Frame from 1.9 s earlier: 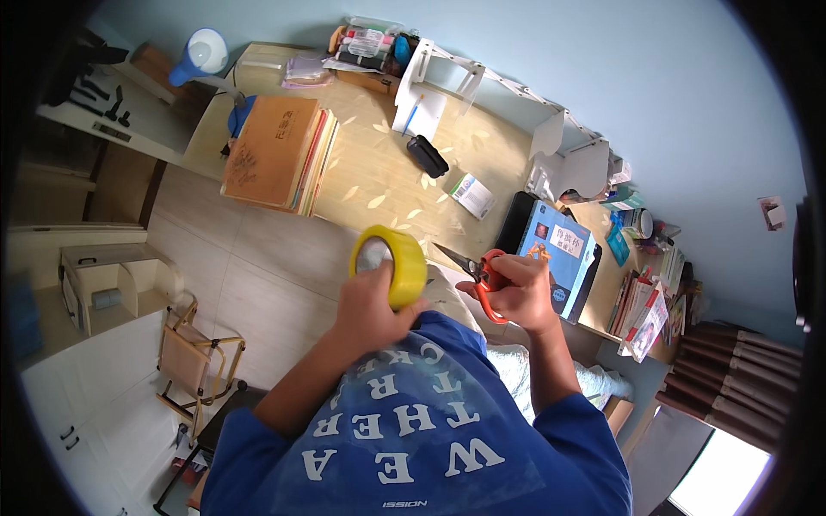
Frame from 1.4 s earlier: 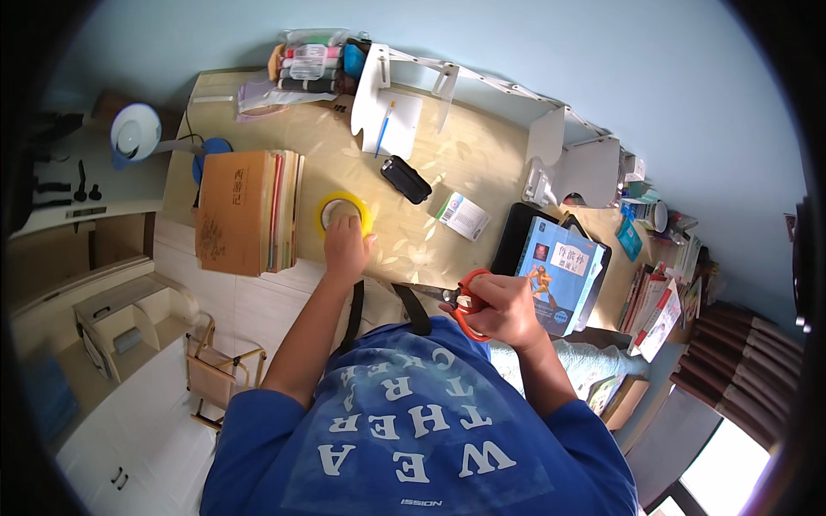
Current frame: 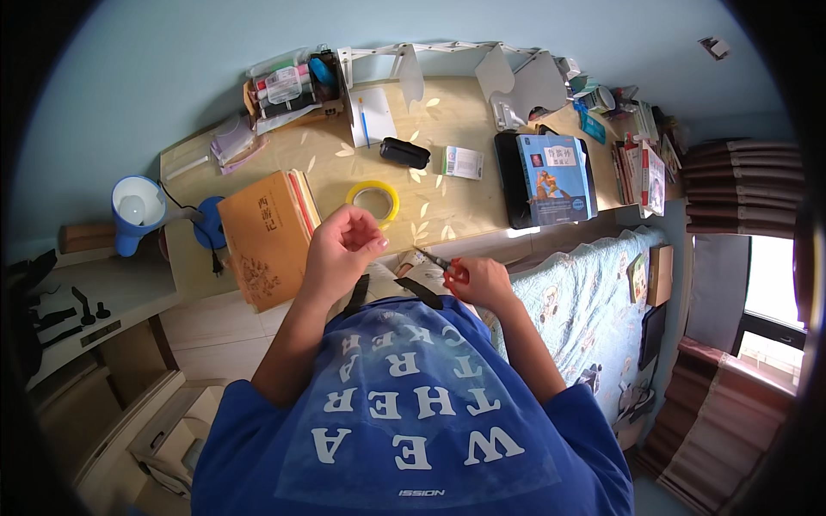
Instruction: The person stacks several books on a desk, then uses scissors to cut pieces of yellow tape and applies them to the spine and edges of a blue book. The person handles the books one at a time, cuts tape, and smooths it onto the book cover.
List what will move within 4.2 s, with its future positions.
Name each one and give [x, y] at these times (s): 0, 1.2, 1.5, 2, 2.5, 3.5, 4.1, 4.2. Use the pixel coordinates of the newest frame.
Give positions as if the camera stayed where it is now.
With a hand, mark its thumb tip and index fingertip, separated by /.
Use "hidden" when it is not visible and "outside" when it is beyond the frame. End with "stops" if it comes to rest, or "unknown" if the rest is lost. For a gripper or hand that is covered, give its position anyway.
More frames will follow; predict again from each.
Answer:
orange-handled scissors: [448, 267] [438, 207] stops
piece of clear tape: hidden [434, 251] [477, 253] [543, 272] [538, 282] hidden hidden [609, 229]
left hand: [384, 239]/[374, 229] [427, 256]/[423, 253] [472, 261]/[469, 258] [541, 274]/[539, 270] [534, 274]/[526, 277] outside [612, 345]/[616, 330] [609, 308]/[606, 291]
right hand: [443, 280]/[458, 274] [446, 239]/[439, 242] [492, 252]/[479, 247] [550, 269]/[546, 270] [549, 281]/[547, 279] [496, 341]/[498, 340] [609, 249]/[602, 252] [616, 236]/[609, 239]

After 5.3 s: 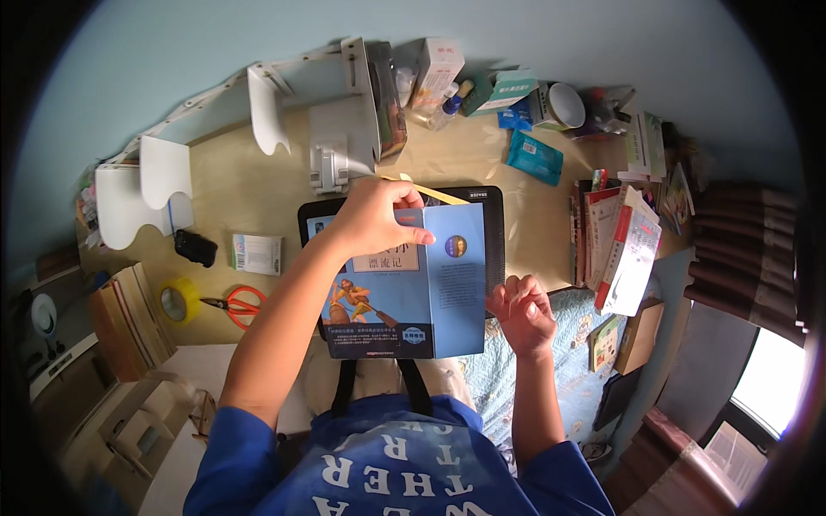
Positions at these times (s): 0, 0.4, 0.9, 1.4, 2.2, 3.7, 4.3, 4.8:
blue paperback book: [394, 284] [388, 276] [384, 274] [385, 269] [395, 255] [396, 270] [392, 271] [385, 273]
piece of clear tape: [514, 301] [480, 260] [432, 219] [452, 226] [428, 260] [488, 224] [480, 225] [427, 229]
left hand: [428, 242]/[413, 215] [420, 237]/[417, 220] [423, 239]/[422, 221] [419, 244]/[423, 214] [420, 251]/[410, 249] [420, 245]/[431, 226] [418, 226]/[431, 223] [415, 222]/[433, 222]
right hand: [531, 307]/[523, 298] [492, 255]/[504, 246] [442, 217]/[444, 201] [451, 218]/[454, 192] [442, 268]/[449, 246] [499, 213]/[501, 214] [487, 216]/[492, 213] [435, 222]/[438, 215]

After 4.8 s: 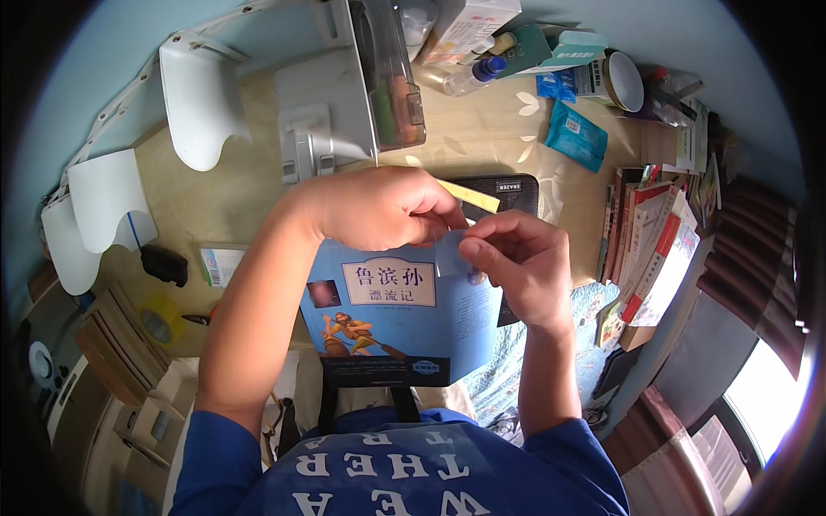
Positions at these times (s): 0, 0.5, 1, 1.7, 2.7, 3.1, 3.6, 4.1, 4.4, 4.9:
blue paperback book: [394, 310] [388, 308] [394, 313] [437, 319] [358, 293] [369, 299] [474, 377] [474, 371] [464, 369] [470, 363]
piece of clear tape: [450, 255] [445, 251] [447, 249] [447, 286] [550, 327] hidden hidden hidden hidden [521, 355]
left hand: [432, 238]/[456, 235] [415, 236]/[451, 237] [446, 251]/[421, 240] [448, 277]/[430, 278] [339, 354]/[319, 362] [350, 407]/[329, 389] [431, 424]/[423, 401] [439, 410]/[438, 397] [434, 404]/[426, 394] [447, 381]/[429, 384]
right hand: [463, 247]/[466, 234] [459, 240]/[461, 230] [456, 235]/[457, 225] [494, 232]/[475, 211] [552, 318]/[554, 304] [572, 357]/[572, 343] [588, 395]/[586, 389] [565, 374]/[562, 372] [538, 365]/[536, 362] [529, 351]/[530, 348]

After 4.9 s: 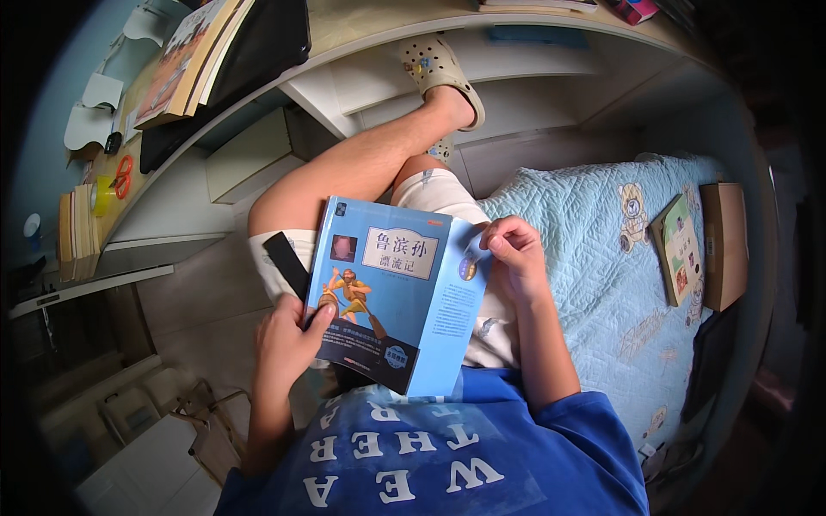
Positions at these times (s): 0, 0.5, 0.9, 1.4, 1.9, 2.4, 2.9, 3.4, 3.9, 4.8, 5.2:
blue paperback book: [390, 294] [378, 280] [372, 324] [398, 323] [384, 291] [377, 286] [366, 289] [357, 285] [357, 287] [356, 309] [361, 318]
piece of clear tape: [475, 253] [467, 249] [483, 309] [480, 285] [475, 265] [450, 244] [398, 225] [386, 231] [388, 224] [455, 262] [429, 250]
left hand: [329, 309]/[304, 314] [310, 320]/[319, 318] [311, 387]/[318, 360] [379, 304]/[344, 247] [411, 247]/[399, 219] [403, 230]/[403, 221] [388, 226]/[399, 228] [378, 168]/[397, 221] [373, 155]/[403, 216] [379, 281]/[369, 251] [392, 283]/[383, 244]
right hand: [489, 240]/[493, 238] [479, 253]/[482, 247] [493, 320]/[499, 305] [490, 275]/[491, 270] [485, 265]/[494, 253] [466, 243]/[474, 228] [414, 227]/[415, 212] [399, 226]/[402, 209] [401, 219]/[402, 207] [457, 249]/[470, 229] [440, 245]/[453, 214]

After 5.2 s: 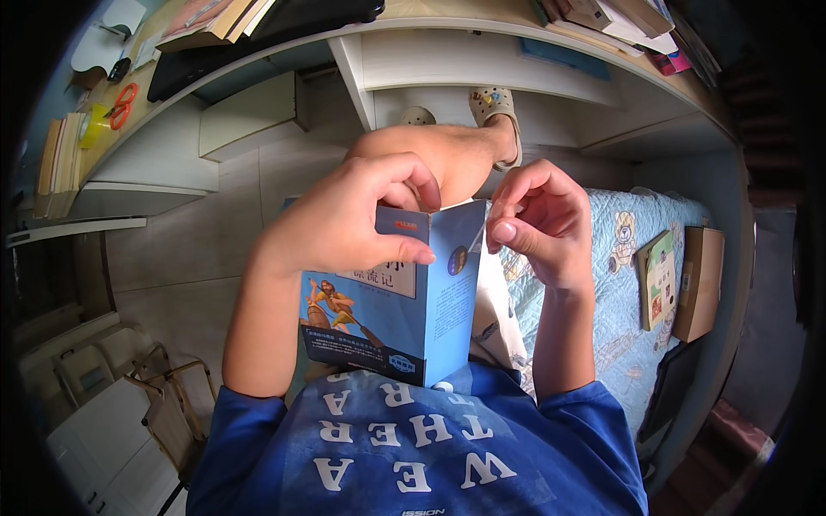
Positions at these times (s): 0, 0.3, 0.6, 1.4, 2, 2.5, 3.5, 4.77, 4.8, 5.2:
piece of clear tape: [480, 235] [464, 231] [443, 224] [424, 224] stops
left hand: [427, 263]/[423, 222] [417, 264]/[424, 222] [416, 275]/[424, 226] [409, 280]/[416, 232] [411, 278]/[413, 237] [414, 278]/[416, 237] [429, 258]/[408, 239] [428, 257]/[416, 241] stops
right hand: [493, 232]/[510, 205] [475, 231]/[489, 202] [451, 225]/[462, 192] [435, 236]/[445, 182] [437, 231]/[442, 184] [439, 222]/[444, 174] [431, 228]/[442, 176] [438, 238]/[443, 221] [438, 236]/[443, 221] [436, 227]/[439, 221]

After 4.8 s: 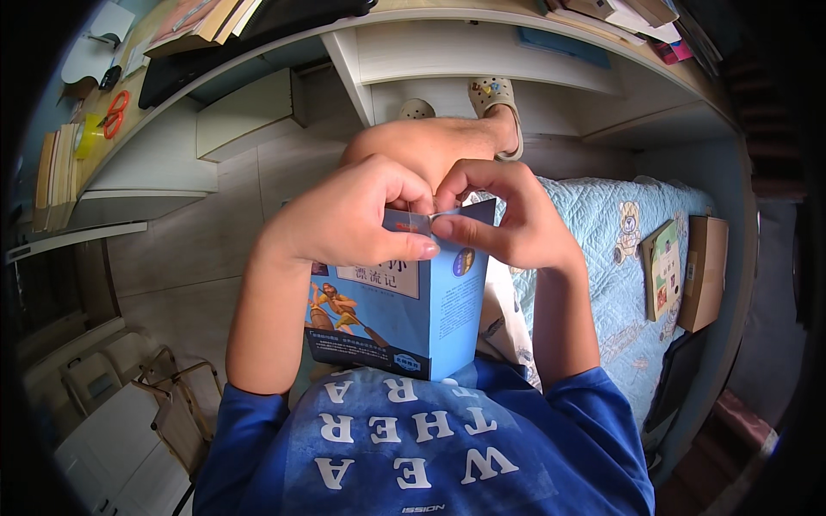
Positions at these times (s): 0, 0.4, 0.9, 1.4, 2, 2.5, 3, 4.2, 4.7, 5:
piece of clear tape: [423, 222] [422, 222] [430, 216] [431, 212] stops
left hand: [431, 258]/[419, 240] [431, 256]/[421, 238] [431, 251]/[423, 237] [437, 246]/[415, 236] [422, 239]/[404, 238] [411, 238]/[399, 236] [426, 239]/[411, 238] [418, 244]/[418, 224] [412, 229]/[395, 210] [408, 227]/[394, 210]
right hand: [440, 236]/[445, 220] [439, 227]/[441, 220] [451, 231]/[449, 223] [444, 224]/[445, 224] [436, 231]/[440, 230] [438, 249]/[446, 239] [441, 248]/[448, 237] [436, 242]/[439, 237] [446, 225]/[458, 210] [456, 232]/[451, 216]

